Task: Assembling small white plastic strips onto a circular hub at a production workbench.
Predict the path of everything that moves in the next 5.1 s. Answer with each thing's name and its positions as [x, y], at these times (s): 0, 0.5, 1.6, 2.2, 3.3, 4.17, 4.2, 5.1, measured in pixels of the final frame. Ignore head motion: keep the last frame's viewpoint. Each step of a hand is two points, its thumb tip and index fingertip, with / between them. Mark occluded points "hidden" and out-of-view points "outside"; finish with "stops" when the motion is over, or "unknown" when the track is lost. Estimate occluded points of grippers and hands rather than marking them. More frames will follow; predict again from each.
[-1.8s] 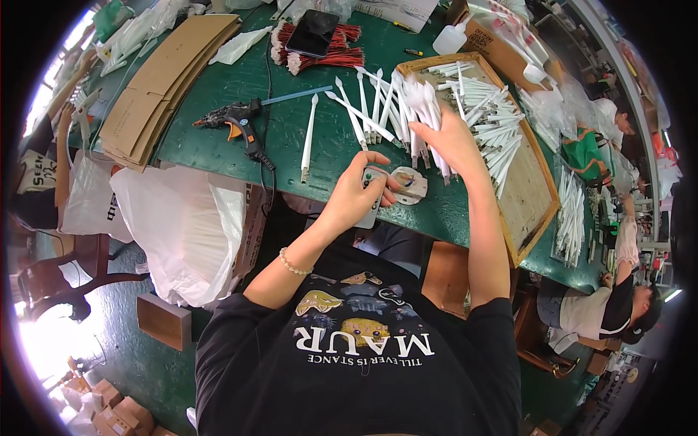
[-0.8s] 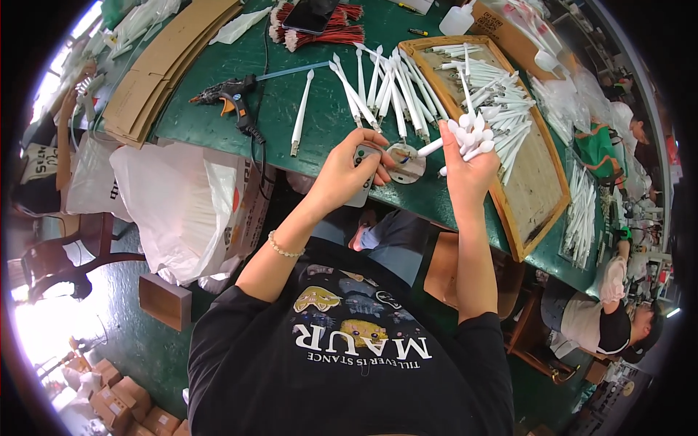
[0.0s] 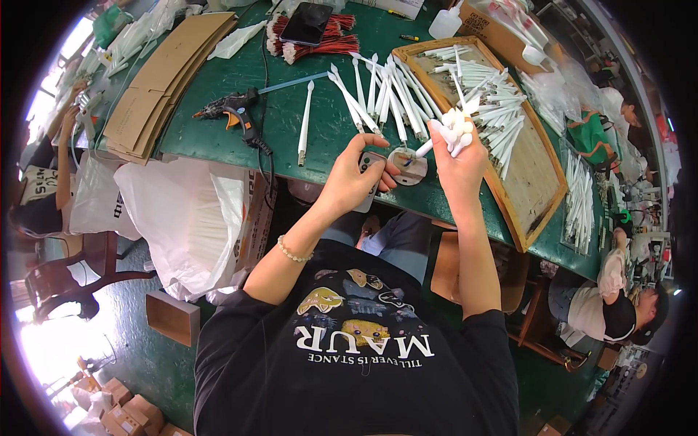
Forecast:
bunch of white LED candle sticks: [453, 133] [447, 96] [471, 143] [469, 141] [446, 100] [489, 158] [488, 159] [462, 149]
right hand: [431, 128]/[444, 123] [432, 89]/[438, 92] [447, 127]/[449, 131] [441, 125]/[444, 128] [429, 88]/[435, 99] [487, 140]/[486, 137] [486, 140]/[485, 137] [445, 138]/[441, 134]

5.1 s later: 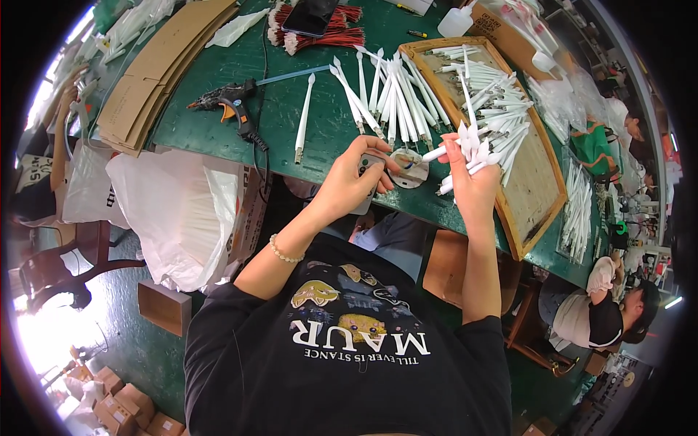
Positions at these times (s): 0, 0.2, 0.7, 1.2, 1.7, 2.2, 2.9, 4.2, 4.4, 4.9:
bunch of white LED candle sticks: [467, 156] [466, 152] [460, 145] [461, 132] [478, 138] [491, 161] [470, 146] [480, 128] [486, 154] [487, 159]
white LED candle stick: hidden hidden hidden hidden hidden hidden hidden [354, 98] [329, 97] [329, 97]
right hand: [450, 143]/[446, 139] [446, 143]/[442, 138] [440, 138]/[438, 133] [443, 123]/[441, 122] [472, 113]/[462, 123] [478, 136]/[477, 143] [449, 126]/[449, 138] [466, 106]/[455, 107] [476, 137]/[467, 132] [476, 142]/[470, 139]

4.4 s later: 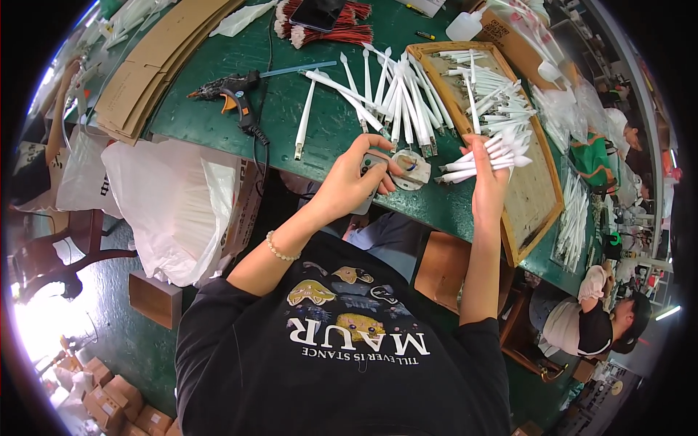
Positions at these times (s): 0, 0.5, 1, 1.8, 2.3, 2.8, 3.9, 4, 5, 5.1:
bunch of white LED candle sticks: [487, 159] [489, 165] [476, 163] [466, 145] [463, 143] [452, 96] [420, 89] [430, 93] [486, 178] [492, 179]
white LED candle stick: [304, 114] [304, 114] [304, 114] [304, 114] [304, 114] [304, 114] [282, 121] [283, 121] [280, 127] [280, 127]
left hand: [384, 164]/[389, 149] [383, 164]/[389, 150] [383, 164]/[389, 150] [384, 164]/[390, 150] [384, 165]/[388, 148] [328, 133]/[327, 117] [280, 146]/[281, 140] [281, 146]/[282, 140] [368, 90]/[366, 75] [373, 96]/[372, 79]
right hand: [479, 142]/[470, 137] [479, 147]/[473, 143] [458, 146]/[458, 150] [440, 137]/[442, 152] [441, 136]/[442, 151] [434, 98]/[449, 97] [407, 99]/[413, 99] [418, 99]/[422, 101] [458, 167]/[463, 165] [464, 165]/[468, 165]

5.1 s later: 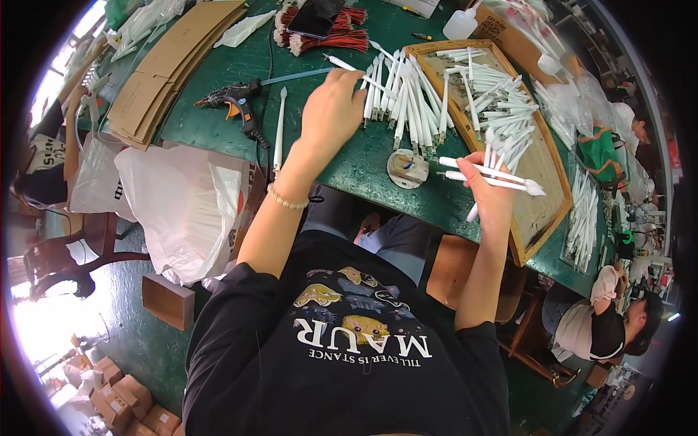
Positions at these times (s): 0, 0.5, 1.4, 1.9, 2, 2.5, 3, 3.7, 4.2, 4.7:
bunch of white LED candle sticks: [491, 174] [485, 183] [470, 163] [457, 152] [454, 147] [452, 142] [456, 116] [459, 159] [465, 156] [452, 142]
small grey remote control: hidden [385, 188] [370, 188] [370, 185] [369, 186] [367, 187] [368, 186] [367, 186] hidden hidden
left hand: [369, 97]/[367, 81] [421, 181]/[424, 180] [386, 165]/[387, 147] [383, 163]/[385, 147] [383, 163]/[385, 148] [383, 164]/[383, 147] [384, 165]/[387, 151] [384, 165]/[389, 151] unknown
right hand: [461, 161]/[467, 162] [464, 167]/[464, 167] [443, 155]/[446, 160] [429, 148]/[437, 152] [426, 147]/[435, 151] [424, 146]/[431, 149] [433, 113]/[442, 125] [429, 154]/[438, 158] [433, 156]/[444, 160] [423, 136]/[435, 147]

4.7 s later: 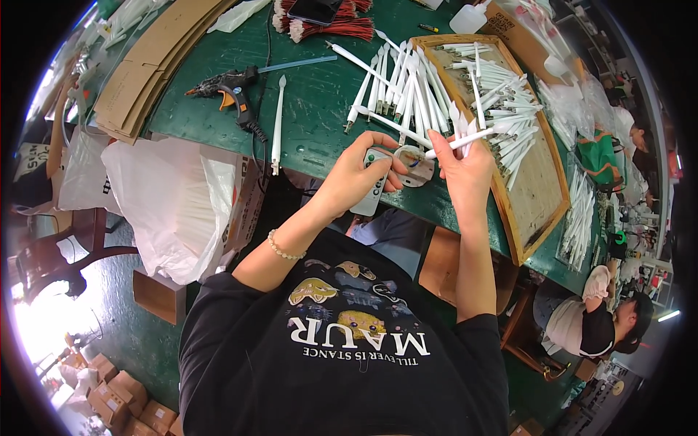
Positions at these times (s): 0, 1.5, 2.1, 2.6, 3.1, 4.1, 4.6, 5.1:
bunch of white LED candle sticks: [461, 142] [477, 106] [493, 176] [488, 159] [467, 144] [466, 89] [500, 139] [502, 165]
right hand: [432, 133]/[442, 146] [450, 93]/[468, 98] [492, 158]/[480, 157] [464, 143]/[469, 154] [447, 126]/[458, 148] [444, 85]/[458, 104] [500, 121]/[481, 130] [494, 155]/[482, 164]

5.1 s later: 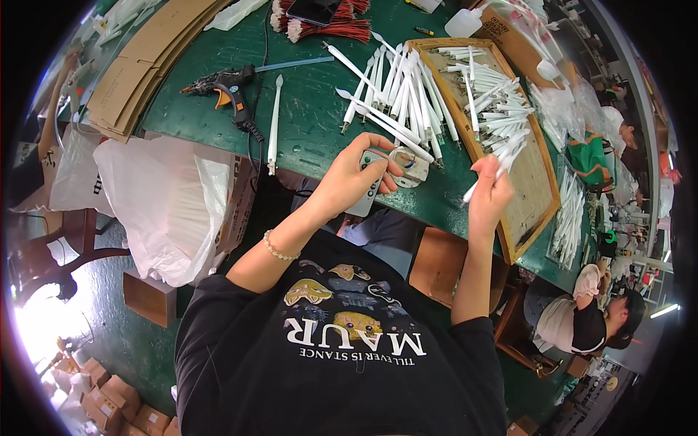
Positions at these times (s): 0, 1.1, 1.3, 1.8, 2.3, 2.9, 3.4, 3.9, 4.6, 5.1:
bunch of white LED candle sticks: [496, 167] [458, 145] [456, 142] [456, 134] [440, 97] [489, 166] [475, 151] [461, 138] [460, 135] [454, 93]
right hand: [489, 157]/[476, 166] [441, 132]/[444, 142] [442, 129]/[443, 138] [440, 124]/[440, 132] [435, 88]/[448, 106] [482, 157]/[471, 167] [439, 147]/[447, 152] [424, 135]/[436, 151] [425, 135]/[434, 151] [441, 119]/[454, 127]

